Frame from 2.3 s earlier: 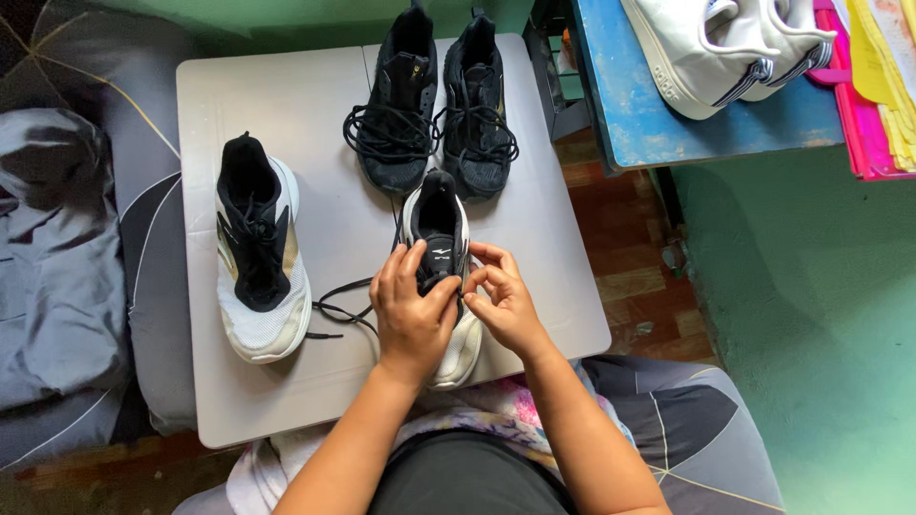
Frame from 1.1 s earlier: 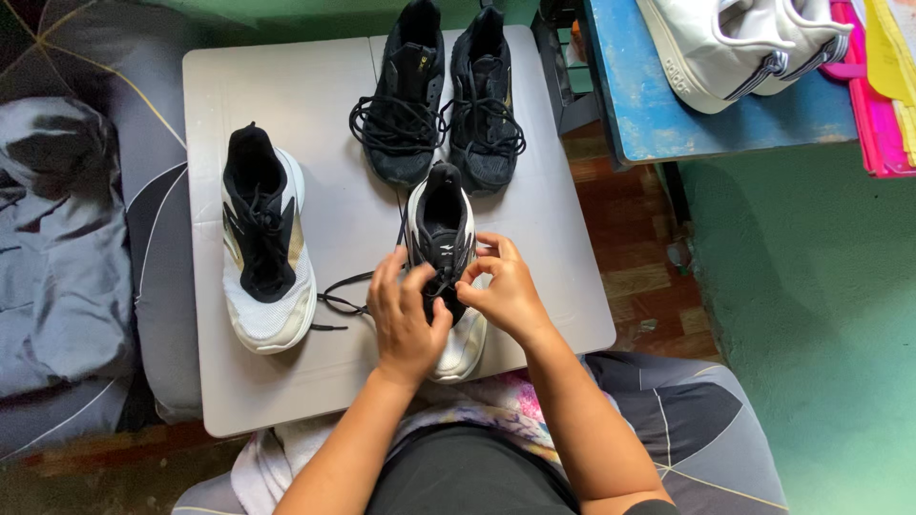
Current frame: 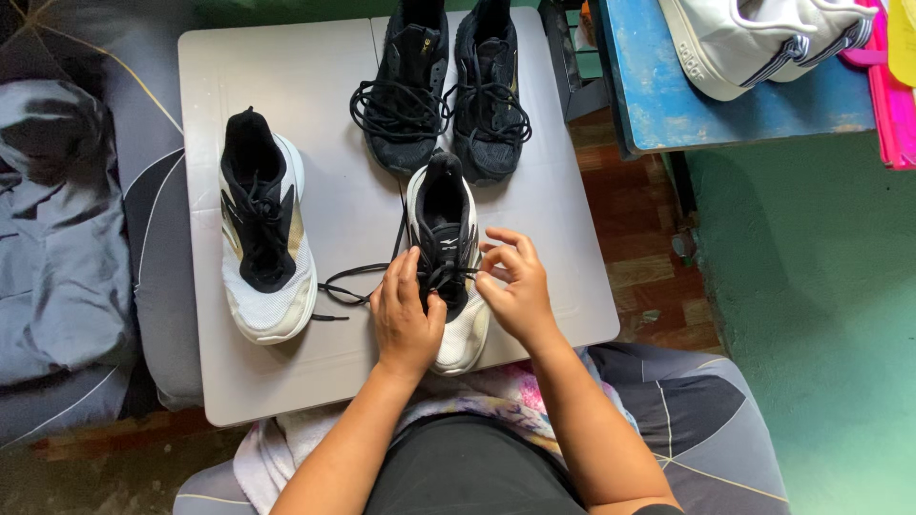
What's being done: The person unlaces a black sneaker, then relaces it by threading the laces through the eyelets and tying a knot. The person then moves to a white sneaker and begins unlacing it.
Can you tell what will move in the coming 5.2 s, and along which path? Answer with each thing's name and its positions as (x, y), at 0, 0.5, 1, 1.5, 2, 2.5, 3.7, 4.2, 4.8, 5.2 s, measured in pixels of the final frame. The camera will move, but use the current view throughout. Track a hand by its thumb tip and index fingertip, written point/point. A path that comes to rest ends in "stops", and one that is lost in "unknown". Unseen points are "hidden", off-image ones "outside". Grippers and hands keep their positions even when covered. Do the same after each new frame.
black shoelace: (449, 273) (452, 272) (448, 274) (450, 274) (450, 274) (446, 275) (444, 272) (446, 272) (465, 268) (468, 268)
right hand: (480, 274)/(483, 272) (501, 276)/(502, 270) (463, 276)/(468, 269) (495, 263)/(499, 268) (473, 274)/(479, 267) (460, 276)/(467, 272) (461, 287)/(463, 250) (471, 273)/(470, 267) (536, 246)/(540, 238) (574, 236)/(576, 230)

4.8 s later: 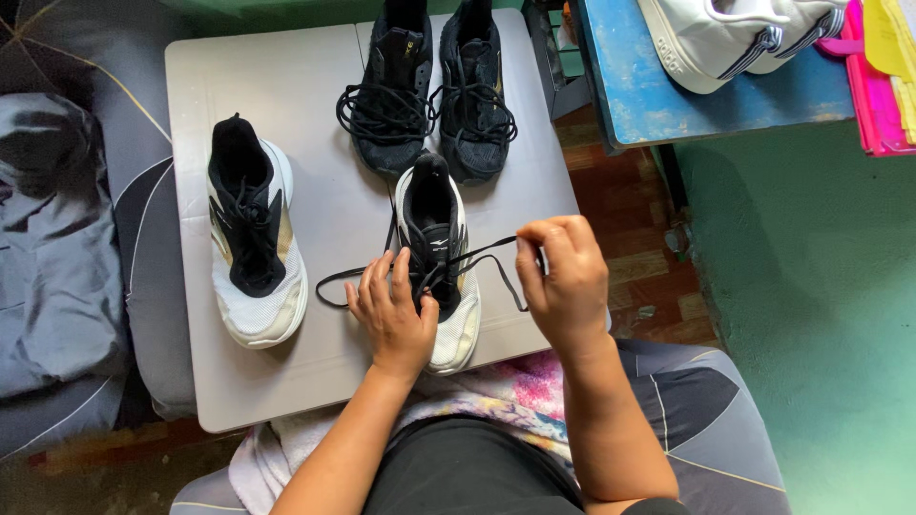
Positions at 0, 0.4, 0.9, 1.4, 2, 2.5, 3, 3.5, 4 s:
left hand: (425, 297)/(403, 252) (425, 296)/(403, 253) (435, 295)/(402, 250) (427, 252)/(415, 220) (411, 251)/(412, 221) (421, 242)/(406, 223) (430, 266)/(426, 248) (437, 278)/(434, 269) (431, 277)/(427, 274)
right hand: (522, 241)/(526, 232) (560, 230)/(562, 224) (450, 280)/(456, 251) (460, 256)/(465, 247) (488, 248)/(490, 250) (502, 242)/(503, 245) (484, 256)/(493, 230) (448, 286)/(439, 248) (452, 280)/(453, 247)

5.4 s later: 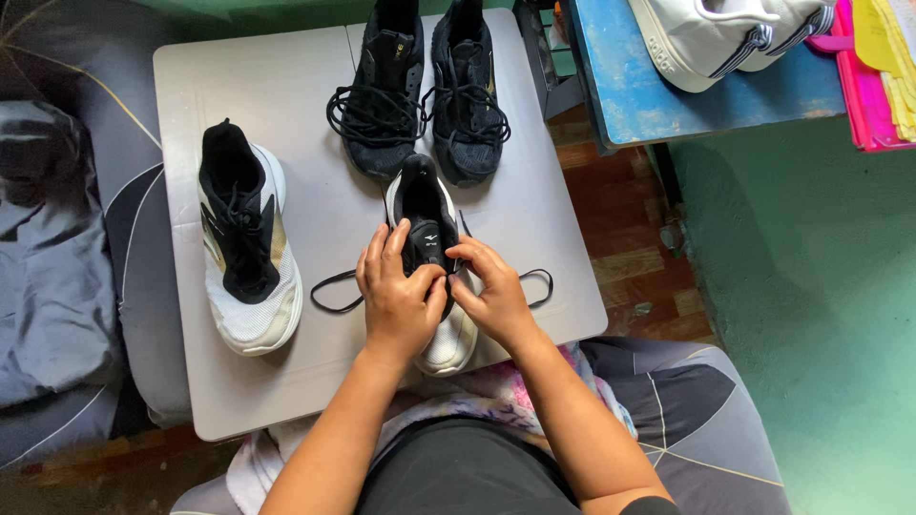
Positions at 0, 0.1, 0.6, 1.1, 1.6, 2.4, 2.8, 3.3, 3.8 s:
black shoelace: (444, 279) (443, 277) (417, 275) (441, 280) (446, 277) (414, 274) (435, 281) (447, 276) (440, 279)
left hand: (442, 279)/(439, 271) (438, 280)/(434, 273) (391, 282)/(387, 279) (440, 283)/(433, 259) (447, 282)/(441, 273) (384, 274)/(378, 271) (429, 283)/(422, 256) (448, 280)/(441, 268) (435, 282)/(429, 275)

